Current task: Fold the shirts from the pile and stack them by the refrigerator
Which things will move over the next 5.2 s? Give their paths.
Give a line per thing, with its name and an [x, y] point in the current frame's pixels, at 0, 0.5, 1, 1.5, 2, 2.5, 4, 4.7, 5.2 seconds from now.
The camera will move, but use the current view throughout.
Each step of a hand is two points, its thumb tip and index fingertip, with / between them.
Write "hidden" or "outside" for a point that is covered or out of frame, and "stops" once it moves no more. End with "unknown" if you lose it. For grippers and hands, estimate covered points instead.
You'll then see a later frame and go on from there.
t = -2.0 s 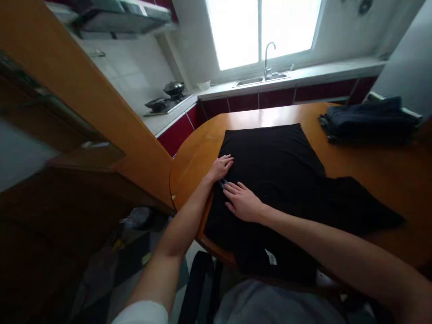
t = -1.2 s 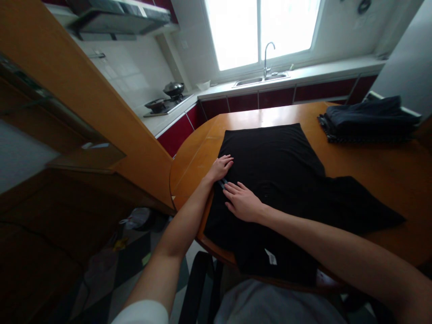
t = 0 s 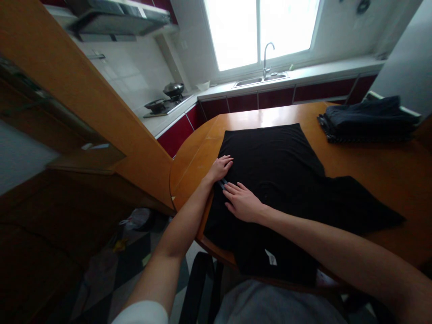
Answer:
black shirt with grey sleeve stripes: [271, 184] [271, 184] [271, 184] [271, 184] [271, 184] [271, 184] [271, 184] [263, 182] [258, 177]
left hand: [232, 162]/[235, 159] [232, 162]/[235, 159] [232, 162]/[235, 159] [228, 159]/[229, 157] [230, 178]/[231, 161] [230, 177]/[230, 162] [238, 165]/[239, 159] [240, 161]/[239, 156] [312, 202]/[322, 193]
right hand: [226, 204]/[222, 192] [226, 204]/[222, 192] [226, 204]/[222, 192] [223, 201]/[222, 187] [223, 242]/[208, 226] [219, 270]/[210, 257] [215, 227]/[209, 227] [370, 198]/[377, 197] [363, 200]/[365, 199]

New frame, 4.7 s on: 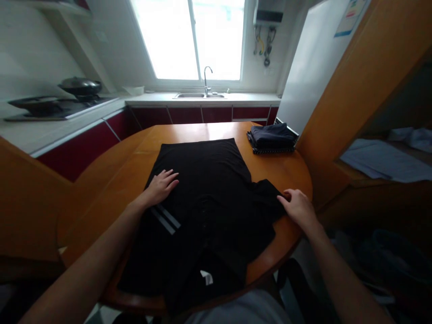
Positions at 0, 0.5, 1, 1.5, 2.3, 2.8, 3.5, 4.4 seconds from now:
black shirt with grey sleeve stripes: [205, 198] [199, 194] [196, 195] [200, 194] stops
left hand: [177, 180]/[178, 174] [242, 210]/[250, 199] [234, 187]/[236, 179] [237, 202]/[241, 189] [227, 186]/[231, 185] [242, 220]/[250, 213] [233, 211]/[241, 214] [240, 186]/[242, 182]
right hand: [279, 196]/[283, 194] [276, 199]/[277, 198] [244, 183]/[240, 185] [244, 172]/[245, 178] [246, 182]/[246, 182] [250, 177]/[252, 180] [247, 185]/[252, 184] [252, 172]/[252, 176]

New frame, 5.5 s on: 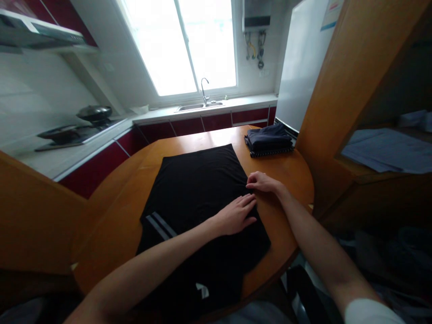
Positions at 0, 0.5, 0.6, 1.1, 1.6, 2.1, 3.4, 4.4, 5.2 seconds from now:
left hand: [256, 220]/[259, 203] [258, 256]/[268, 222] [257, 252]/[269, 225] [257, 241]/[259, 213] [196, 184]/[206, 176] [169, 198]/[169, 199] [169, 197]/[171, 195] [137, 190]/[142, 184] [136, 192]/[142, 187]
right hand: [246, 187]/[249, 187] [248, 184]/[249, 186] [249, 180]/[249, 183] [239, 178]/[235, 174] [242, 174]/[241, 170] [237, 180]/[238, 182] [217, 210]/[214, 194] [235, 180]/[239, 170] [253, 168]/[254, 169]

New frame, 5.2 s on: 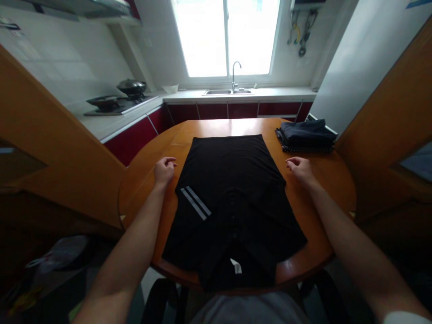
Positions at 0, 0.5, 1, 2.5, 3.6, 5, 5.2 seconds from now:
left hand: [171, 163]/[175, 159] [174, 164]/[178, 160] [176, 165]/[180, 162] [181, 166]/[185, 163] [185, 165]/[189, 163] [211, 258]/[219, 249] [207, 239]/[213, 235]
right hand: [287, 162]/[286, 163] [287, 163]/[284, 162] [286, 167]/[283, 167] [246, 194]/[245, 179] [257, 179]/[257, 167] [268, 249]/[260, 240] [267, 231]/[259, 219]

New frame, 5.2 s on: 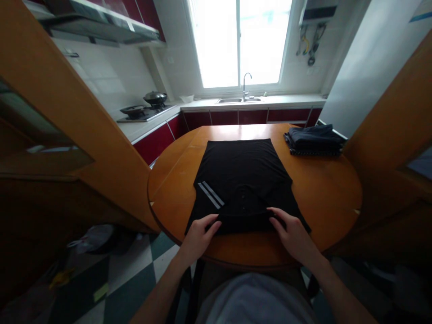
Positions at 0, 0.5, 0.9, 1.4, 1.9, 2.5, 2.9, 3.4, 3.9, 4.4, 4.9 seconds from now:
left hand: [221, 221]/[226, 220] [222, 212]/[224, 213] [245, 232]/[250, 210] [251, 247]/[251, 213] [249, 244]/[256, 221] [249, 241]/[255, 218] [249, 243]/[255, 219] [229, 244]/[222, 216] [226, 242]/[227, 218] [248, 221]/[252, 206] [249, 222]/[252, 204]
right hand: [272, 218]/[266, 210] [269, 211]/[268, 206] [258, 221]/[249, 206] [248, 237]/[248, 212] [252, 236]/[255, 213] [294, 237]/[300, 214] [255, 227]/[250, 207] [250, 230]/[250, 207] [251, 229]/[250, 206] [260, 241]/[257, 217] [284, 249]/[286, 225]

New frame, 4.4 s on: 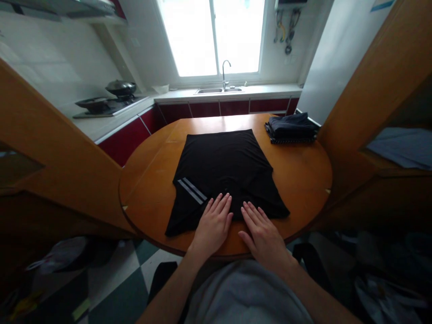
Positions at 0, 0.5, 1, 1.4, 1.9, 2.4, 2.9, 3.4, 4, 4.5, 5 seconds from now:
black shirt with grey sleeve stripes: [223, 176] [223, 176] [223, 176] [223, 176] [223, 176] [224, 178] [224, 177] [222, 171] [223, 167] [223, 165] [221, 157]
left hand: [231, 214]/[235, 198] [232, 214]/[235, 197] [237, 224]/[235, 200] [234, 224]/[234, 200] [228, 218]/[235, 203] [218, 219]/[232, 206] [201, 218]/[217, 207] [204, 195]/[204, 196] [187, 189]/[190, 190] [188, 176]/[188, 177] [191, 155]/[190, 156]
right hand: [243, 231]/[240, 209] [266, 235]/[268, 212] [237, 222]/[232, 202] [235, 224]/[231, 202] [238, 221]/[232, 203] [244, 217]/[232, 204] [249, 212]/[234, 207] [242, 188]/[241, 188] [260, 179]/[260, 179] [256, 165]/[260, 170] [248, 149]/[253, 154]

